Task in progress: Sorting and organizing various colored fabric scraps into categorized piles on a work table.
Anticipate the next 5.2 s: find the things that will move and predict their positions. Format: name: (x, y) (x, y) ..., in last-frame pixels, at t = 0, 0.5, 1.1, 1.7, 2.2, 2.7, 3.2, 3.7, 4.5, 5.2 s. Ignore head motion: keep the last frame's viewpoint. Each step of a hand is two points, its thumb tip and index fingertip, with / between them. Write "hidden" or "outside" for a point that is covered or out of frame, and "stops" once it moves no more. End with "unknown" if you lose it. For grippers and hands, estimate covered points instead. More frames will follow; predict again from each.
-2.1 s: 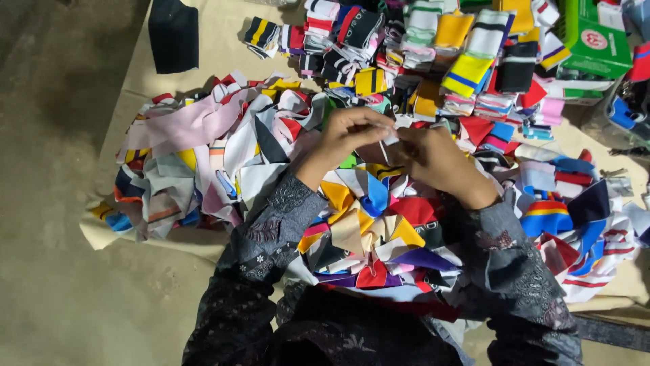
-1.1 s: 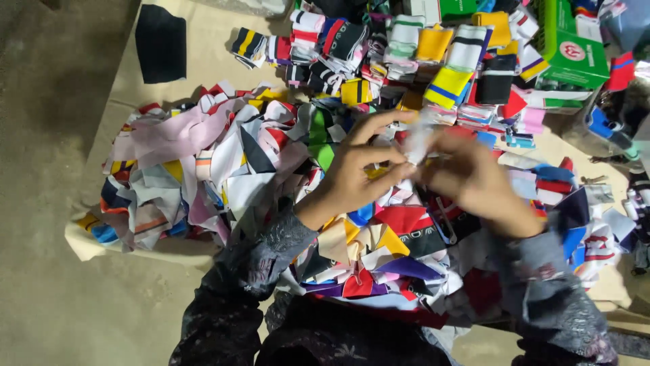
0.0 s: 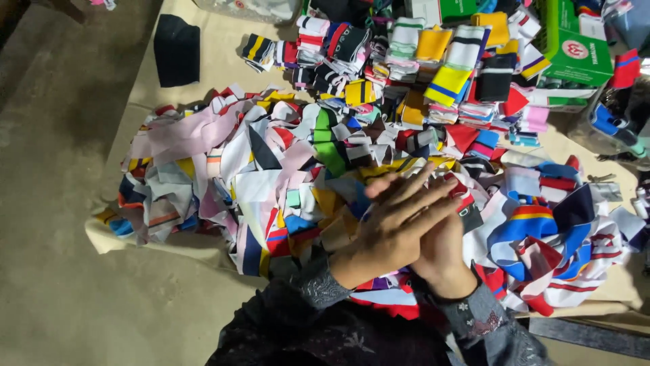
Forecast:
thin white fabric strip: hidden (408, 220) hidden hidden hidden (431, 248) (436, 195) (441, 147) hidden hidden
left hand: (387, 202)/(399, 190) (424, 182)/(417, 160) (406, 194)/(392, 150) (405, 222)/(428, 213) (437, 258)/(461, 219) (393, 223)/(417, 221) (357, 236)/(378, 183) (321, 254)/(329, 244) (382, 284)/(343, 216) (467, 291)/(480, 228)
right hand: (435, 183)/(415, 167) (443, 234)/(430, 176) (403, 214)/(387, 193) (459, 202)/(443, 190) (456, 267)/(461, 214) (483, 204)/(473, 209) (369, 251)/(354, 240) (461, 145)/(451, 157) (389, 207)/(377, 205) (424, 226)/(414, 224)

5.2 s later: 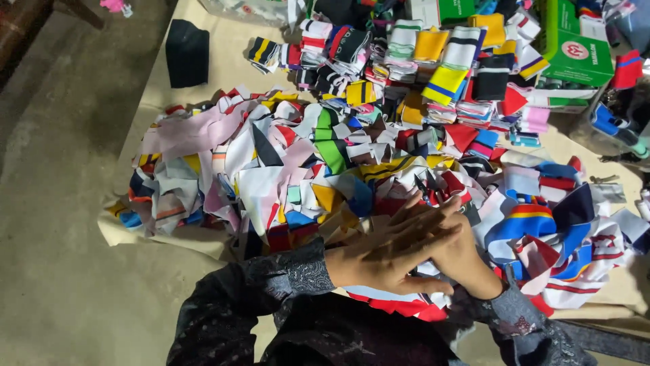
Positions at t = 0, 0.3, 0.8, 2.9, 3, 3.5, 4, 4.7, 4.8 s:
left hand: (452, 293)/(461, 230) (421, 223)/(433, 182) (384, 170)/(384, 162) (377, 208)/(376, 208) (381, 205)/(375, 209) (353, 168)/(368, 163) (384, 155)/(388, 157) (390, 144)/(399, 141) (388, 147)/(400, 143)
right hand: (414, 230)/(405, 228) (407, 222)/(403, 223) (457, 157)/(467, 138) unknown

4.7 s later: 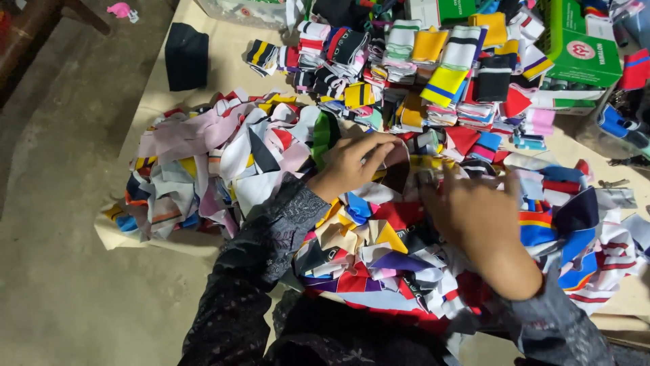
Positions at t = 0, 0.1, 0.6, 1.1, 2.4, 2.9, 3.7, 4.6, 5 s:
brown fabric strip with white edges: (396, 163) (396, 164) (397, 152) (393, 159) (408, 168) (409, 165) (385, 164) (451, 177) (423, 171)
left hand: (391, 145)/(401, 142) (390, 148)/(401, 144) (399, 154)/(401, 131) (383, 147)/(394, 137) (388, 155)/(421, 151) (387, 157)/(408, 154) (368, 132)/(372, 138) (420, 204)/(422, 195) (416, 208)/(407, 208)
right hand: (426, 185)/(434, 160) (444, 182)/(445, 169) (397, 162)/(395, 163) (395, 173)/(397, 165) (390, 173)/(406, 160) (398, 167)/(404, 159) (402, 168)/(406, 162) (454, 150)/(444, 147) (426, 164)/(418, 157)

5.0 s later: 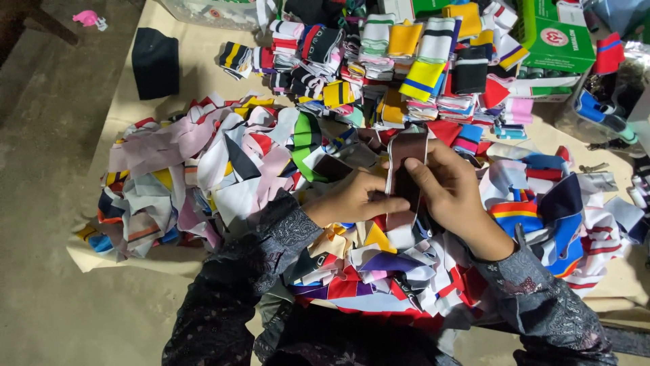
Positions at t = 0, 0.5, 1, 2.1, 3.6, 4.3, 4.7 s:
brown fabric strip with white edges: (407, 168) (379, 161) (366, 140) (352, 129) (370, 141) (362, 140) (361, 141)
left hand: (402, 206)/(394, 206) (380, 164)/(383, 163) (379, 162)/(368, 131) (370, 152)/(352, 125) (373, 145)/(363, 124) (363, 140)/(349, 120) (353, 134)/(339, 116)
right hand: (409, 160)/(401, 154) (452, 169)/(457, 157) (471, 195)/(473, 200) (394, 167)/(394, 163) (401, 174)/(401, 164) (401, 171)/(398, 148) (398, 177)/(396, 143)

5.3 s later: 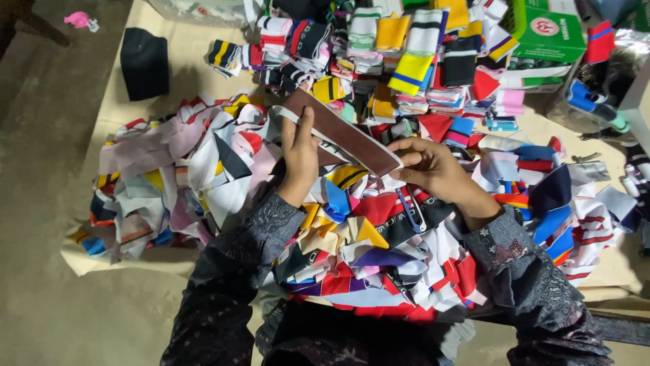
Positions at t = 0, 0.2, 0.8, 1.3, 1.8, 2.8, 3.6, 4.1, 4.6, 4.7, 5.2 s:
brown fabric strip with white edges: (340, 133) (340, 133) (341, 133) (341, 130) (330, 117) (321, 128) (326, 119) (331, 113) (331, 115) (332, 115) (384, 132)
left hand: (308, 107)/(299, 94) (307, 106)/(298, 91) (311, 123)/(316, 95) (315, 116)/(318, 94) (282, 96)/(282, 89) (268, 87)/(266, 79) (266, 84)/(265, 78) (259, 87)/(259, 79) (259, 87)/(260, 79) (260, 87)/(258, 79) (361, 114)/(359, 113)
right hand: (392, 177)/(385, 149) (394, 179)/(385, 149) (401, 161)/(393, 150) (400, 160)/(393, 151) (393, 171)/(388, 150) (393, 163)/(391, 145) (393, 159)/(401, 136) (403, 143)/(409, 132) (406, 142)/(412, 128) stops

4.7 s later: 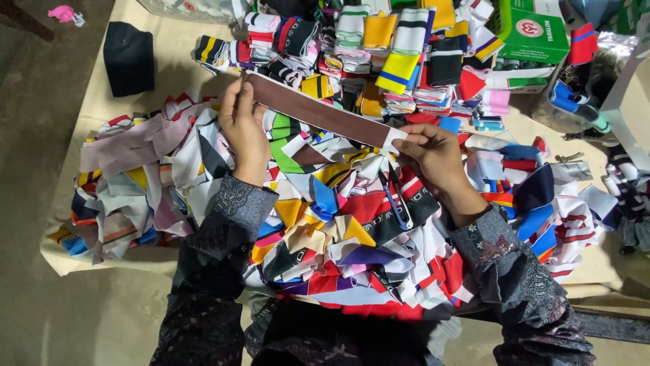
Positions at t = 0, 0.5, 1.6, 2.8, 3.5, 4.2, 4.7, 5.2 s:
brown fabric strip with white edges: (320, 114) (372, 131) (373, 138) (370, 147) (372, 146) (369, 149) (375, 149) (381, 150)
left hand: (246, 85)/(245, 77) (348, 113)/(346, 111) (385, 155)/(392, 153) (340, 149)/(357, 139) (346, 149)/(370, 140) (359, 147)/(373, 150) (368, 157)/(379, 159) (369, 155)/(377, 153)
right hand: (395, 141)/(400, 129) (397, 137)/(401, 129) (387, 154)/(385, 132) (401, 158)/(396, 143) (396, 148)/(388, 139) (373, 157)/(379, 142) (385, 159)/(378, 146) (383, 158)/(386, 153)

